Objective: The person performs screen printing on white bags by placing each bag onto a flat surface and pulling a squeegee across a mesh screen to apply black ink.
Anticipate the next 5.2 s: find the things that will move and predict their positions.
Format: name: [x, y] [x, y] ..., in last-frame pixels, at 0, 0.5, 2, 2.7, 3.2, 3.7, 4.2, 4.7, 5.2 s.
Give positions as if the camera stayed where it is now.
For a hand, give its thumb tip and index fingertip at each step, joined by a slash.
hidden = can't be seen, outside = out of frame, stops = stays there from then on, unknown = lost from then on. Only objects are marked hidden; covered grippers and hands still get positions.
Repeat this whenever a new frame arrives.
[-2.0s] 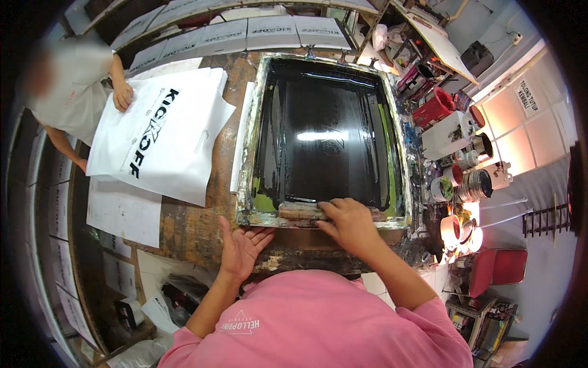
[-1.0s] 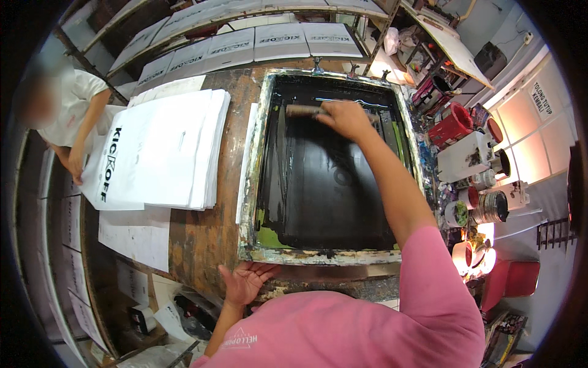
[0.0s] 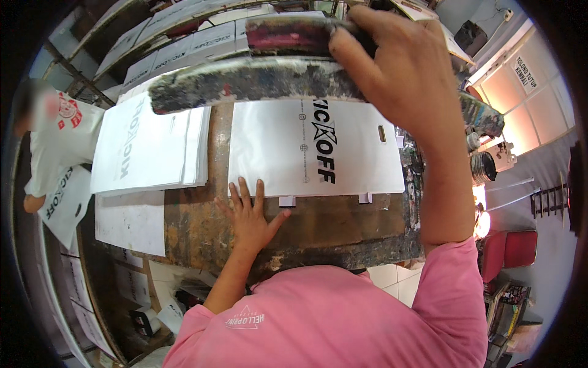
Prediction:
wooden squeegee: [335, 37] hidden [324, 199] [312, 71] [329, 198] [342, 71] [340, 40] [337, 14] [334, 134]
ink-stained screen printing frame: [322, 81] [323, 26] [314, 134] [312, 136] [321, 134] [336, 110] [336, 33] [299, 45] [307, 119]
white KICKOFF bag: [314, 147] [324, 118] [154, 160] [154, 160] [154, 160] [154, 160] [154, 160] hidden hidden
white KICKOFF bag: hidden hidden hidden hidden hidden [325, 166] [325, 126] [215, 167] [158, 152]
left hand: [289, 213]/[257, 179] [252, 151]/[248, 137] [221, 226]/[251, 224] [207, 247]/[244, 229] [207, 238]/[245, 226] [282, 203]/[254, 163] [271, 158]/[255, 142] [125, 184]/[117, 169] [191, 225]/[225, 178]
right hand: [342, 40]/[363, 35] outside [315, 212]/[316, 193] [299, 73]/[306, 68] [316, 205]/[327, 188] [340, 75]/[360, 60] outside/[376, 7] [349, 7]/[366, 2] [333, 143]/[341, 103]

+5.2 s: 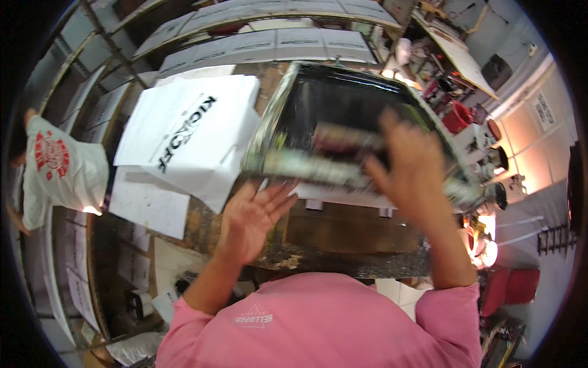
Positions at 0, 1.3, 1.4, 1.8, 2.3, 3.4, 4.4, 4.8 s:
wooden squeegee: [375, 145] [354, 107] [353, 133] [365, 204] [392, 60] [394, 38] [350, 138] [353, 86]
ink-stained screen printing frame: [354, 129] [351, 149] [350, 149] [365, 146] [380, 94] [364, 66] [347, 151] [347, 148]
white KICKOFF bag: [340, 197] [340, 197] [340, 197] [340, 197] [340, 197] [197, 151] [195, 144] [195, 144]
left hand: [233, 204]/[268, 169] [228, 230]/[272, 225] [229, 230]/[273, 223] [217, 225]/[270, 211] [308, 213]/[283, 178] [120, 147]/[113, 139] [235, 223]/[270, 223] [223, 234]/[268, 228]
right hand: [373, 154]/[384, 119] [342, 110]/[351, 105] [342, 137]/[351, 128] [354, 212]/[366, 196] [398, 64]/[411, 58] [407, 43]/[417, 31] [343, 146]/[348, 136] [343, 91]/[348, 84]

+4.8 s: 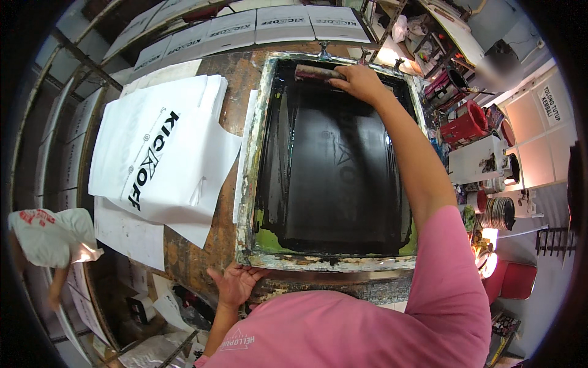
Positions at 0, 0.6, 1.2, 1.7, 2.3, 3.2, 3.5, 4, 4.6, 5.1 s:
wooden squeegee: [342, 78] [345, 244] [413, 109] [419, 72] [422, 31] [341, 249] [340, 183] [343, 75] [346, 229] [401, 167]
ink-stained screen printing frame: [335, 158] [343, 166] [363, 169] [359, 69] [354, 84] [340, 168] [337, 164] [337, 156] [345, 166] [386, 188]
white KICKOFF bag: [319, 227] [319, 227] [319, 227] [338, 185] [223, 177] [161, 162] stops
left hand: [203, 269]/[248, 259] [213, 251]/[251, 254] [293, 240]/[268, 202] [295, 199]/[278, 170] [132, 197]/[124, 182] [223, 248]/[259, 240] [219, 261]/[255, 251] [206, 268]/[248, 258] [206, 260]/[251, 255] [293, 281]/[276, 207]
right hand: [329, 85]/[334, 75] [333, 252]/[345, 234] [443, 134]/[456, 102] outside/[465, 51] [457, 44]/[460, 27] [331, 260]/[337, 246] [330, 196]/[335, 180] [329, 79]/[339, 74] [330, 238]/[343, 223] [389, 182]/[423, 165]

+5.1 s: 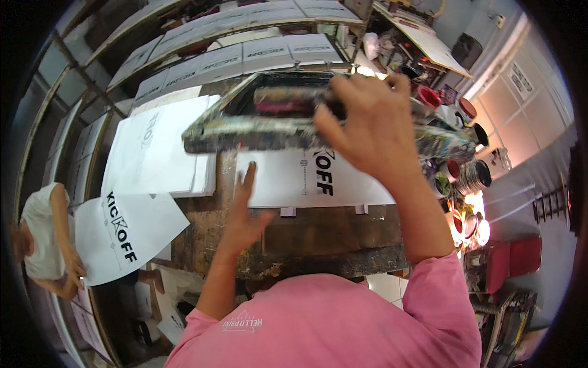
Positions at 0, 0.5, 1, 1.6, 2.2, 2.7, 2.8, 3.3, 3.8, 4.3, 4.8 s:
wooden squeegee: [326, 101] [317, 20] [313, 18] [319, 48] [325, 218] [318, 126] [318, 106] [321, 123] [337, 195] [331, 72] [316, 30]
ink-stained screen printing frame: [322, 115] [285, 52] [286, 51] [299, 79] [317, 150] [315, 153] [317, 151] [316, 150] [323, 150] [322, 106] [322, 61]
white KICKOFF bag: [314, 175] [312, 154] [311, 147] [180, 179] [173, 165] stops
white KICKOFF bag: hidden hidden hidden [308, 159] [308, 159] [308, 159] [308, 159] [308, 159] [308, 159] [308, 159] [317, 143]
left hand: [282, 227]/[266, 176] [294, 222]/[256, 194] [262, 165]/[254, 149] [108, 189]/[98, 181] [222, 226]/[255, 225] [218, 239]/[253, 237] [217, 241]/[252, 236] [210, 247]/[250, 236] [197, 239]/[239, 225] [283, 219]/[258, 193] [248, 171]/[241, 154]
right hand: [319, 108]/[342, 101] [324, 9]/[347, 25] [323, 15]/[341, 24] [326, 50]/[343, 40] [318, 230]/[320, 213] [310, 133]/[313, 123] [309, 112]/[314, 104] [311, 128]/[316, 120] [328, 205]/[339, 189] [330, 74]/[347, 58] [326, 7]/[365, 37]

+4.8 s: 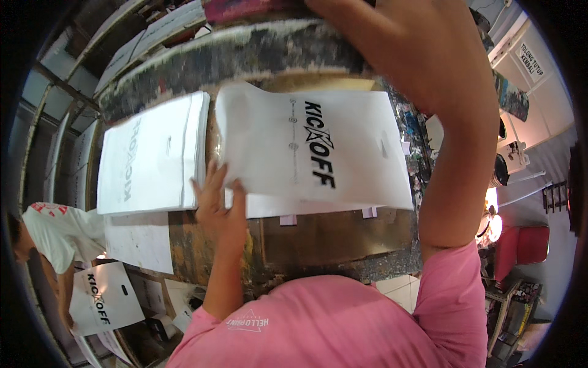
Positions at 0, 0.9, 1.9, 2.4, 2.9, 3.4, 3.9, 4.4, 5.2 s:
wooden squeegee: [289, 6] hidden outside [283, 7] [300, 17] [315, 27] [329, 227] [315, 106] [336, 214]
ink-stained screen printing frame: [303, 53] [345, 72] [238, 62] [269, 67] [301, 75] [333, 85] [317, 154] [314, 150] [317, 155]
white KICKOFF bag: [312, 147] [146, 160] [146, 160] [146, 160] [146, 160] [146, 160] [146, 160] [146, 160] hidden
white KICKOFF bag: hidden [325, 156] [307, 166] stops
left hand: [235, 186]/[224, 167] [298, 207]/[290, 173] [498, 263]/[505, 249] [519, 260]/[522, 251] [524, 288]/[526, 284] [413, 306]/[414, 290] [220, 244]/[259, 234] [218, 258]/[258, 245] [208, 255]/[248, 247]
right hand: outside/[369, 12] outside/[393, 36] outside unknown

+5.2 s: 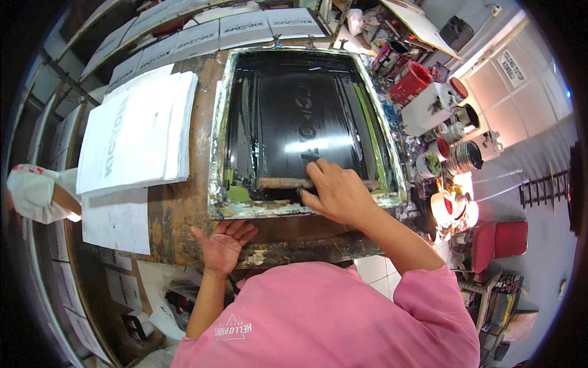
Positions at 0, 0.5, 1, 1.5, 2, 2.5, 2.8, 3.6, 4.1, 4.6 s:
wooden squeegee: [318, 184] [320, 35] [318, 15] [316, 1] [321, 189] [301, 118] [297, 68] [319, 188] [308, 29] outside
ink-stained screen printing frame: [301, 129] [306, 80] [274, 19] [256, 33] [289, 122] [296, 131] [297, 136] [305, 127] [309, 70] [290, 18]
white KICKOFF bag: [291, 140] [291, 140] [262, 128] [134, 168] [117, 167] [117, 167] [117, 167] [117, 167] [117, 167] hidden
left hand: [187, 229]/[229, 220] [268, 188]/[231, 161] [183, 162]/[174, 145] [77, 181]/[69, 176] [200, 213]/[244, 200] [201, 236]/[240, 224] [192, 243]/[233, 229] [179, 233]/[224, 216] [267, 203]/[233, 171] [204, 156]/[195, 136]
right hand: [302, 188]/[316, 173] [318, 40]/[341, 32] outside [349, 1]/outside [317, 199]/[317, 179] [291, 128]/[295, 115] [283, 72]/[292, 67] [304, 194]/[318, 174] [321, 18]/[347, 35] outside/[352, 2]

